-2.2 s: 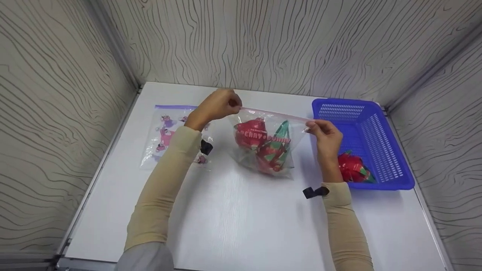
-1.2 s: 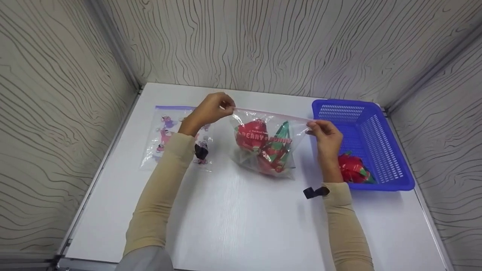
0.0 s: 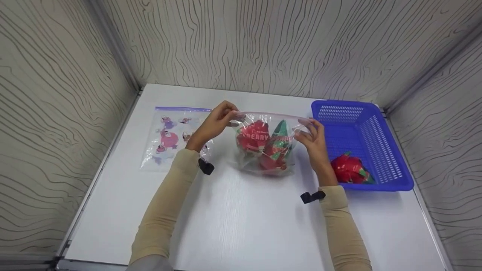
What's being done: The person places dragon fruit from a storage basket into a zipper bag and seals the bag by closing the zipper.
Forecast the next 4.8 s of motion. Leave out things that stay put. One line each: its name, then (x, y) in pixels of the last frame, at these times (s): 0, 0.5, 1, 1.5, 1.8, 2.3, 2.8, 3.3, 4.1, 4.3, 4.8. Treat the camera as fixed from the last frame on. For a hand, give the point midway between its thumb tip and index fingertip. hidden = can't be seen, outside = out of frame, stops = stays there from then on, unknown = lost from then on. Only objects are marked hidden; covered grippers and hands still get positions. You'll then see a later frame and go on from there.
pink-zipper clear bag with two dragon fruits: (266, 144) (266, 145) (266, 145) (265, 146) (263, 147) (263, 146) (263, 146) (265, 143) (268, 134) (268, 129) (265, 123)
left hand: (243, 118) (247, 126) (249, 133) (254, 148) (252, 149) (254, 150) (250, 146) (252, 143) (251, 141) (250, 137) (251, 129)
right hand: (308, 134) (307, 137) (304, 139) (303, 140) (296, 145) (285, 161) (283, 161) (286, 157) (290, 148) (290, 147) (288, 140)

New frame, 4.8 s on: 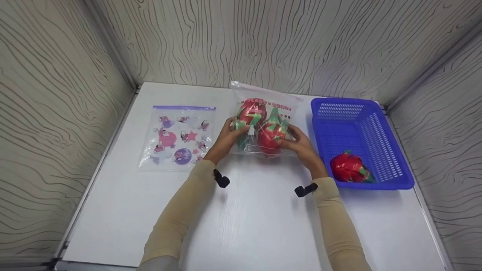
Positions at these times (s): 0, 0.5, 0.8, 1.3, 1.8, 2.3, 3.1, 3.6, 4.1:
left hand: (250, 128) (251, 124) (251, 122) (252, 124) (252, 126) (251, 127) (248, 130) (246, 133) (242, 134)
right hand: (288, 139) (289, 131) (289, 128) (289, 127) (290, 129) (290, 130) (292, 131) (293, 133) (295, 136)

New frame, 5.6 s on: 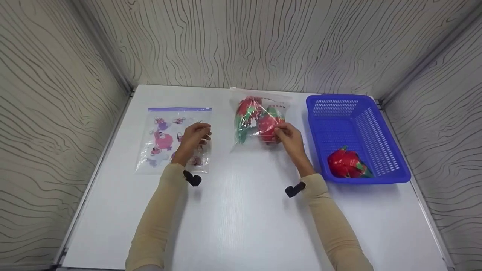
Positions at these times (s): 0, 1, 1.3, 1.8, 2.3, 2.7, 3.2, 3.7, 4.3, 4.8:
purple-zipper bag with cartoon print: (174, 140) (174, 140) (174, 140) (174, 140) (174, 140) (175, 140) (180, 144) (182, 147) (187, 144) (193, 138)
left hand: (216, 134) (190, 135) (183, 137) (172, 139) (160, 143) (155, 145) (154, 147) (160, 146) (163, 140) (168, 133)
right hand: (281, 135) (246, 147) (240, 150) (233, 153) (227, 156) (224, 157) (223, 157) (223, 158) (226, 158) (231, 156)

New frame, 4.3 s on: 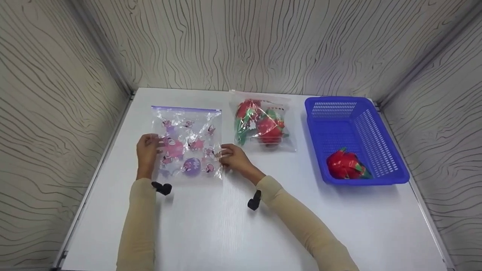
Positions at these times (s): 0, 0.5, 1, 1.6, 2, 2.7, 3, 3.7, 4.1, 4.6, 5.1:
purple-zipper bag with cartoon print: (187, 146) (192, 140) (200, 138) (211, 138) (218, 136) (225, 134) (228, 132) (235, 133) (235, 135) (233, 137) (235, 131)
left hand: (163, 143) (168, 135) (173, 130) (184, 125) (192, 124) (204, 116) (208, 112) (240, 110) (245, 110) (245, 110) (252, 115)
right hand: (226, 160) (231, 158) (234, 145) (248, 130) (256, 127) (263, 128) (263, 128) (259, 129) (257, 135) (253, 135) (264, 122)

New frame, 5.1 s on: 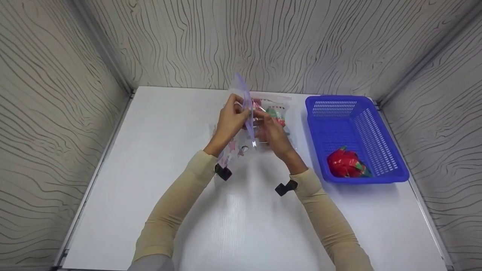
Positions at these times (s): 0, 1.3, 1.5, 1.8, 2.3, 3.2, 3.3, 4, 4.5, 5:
purple-zipper bag with cartoon print: (236, 129) (238, 126) (235, 126) (232, 128) (232, 128) (233, 124) (233, 124) (227, 123) stops
left hand: (253, 114) (236, 119) (228, 117) (221, 115) (221, 114) (230, 115) (229, 115) (222, 113) stops
right hand: (265, 120) (266, 130) (268, 132) (269, 132) (270, 132) (270, 127) (272, 127) (289, 126) (303, 125) (317, 128)

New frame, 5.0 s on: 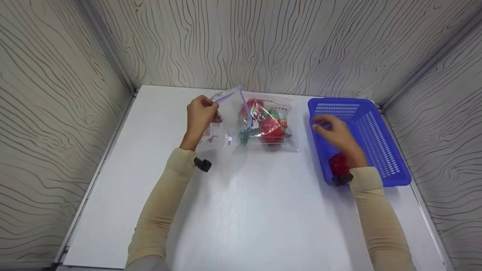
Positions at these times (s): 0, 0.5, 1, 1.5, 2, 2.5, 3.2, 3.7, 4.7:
right hand: (320, 130) (330, 134) (337, 139) (343, 144) (348, 151) (347, 160) (347, 159) (347, 160) (350, 166)

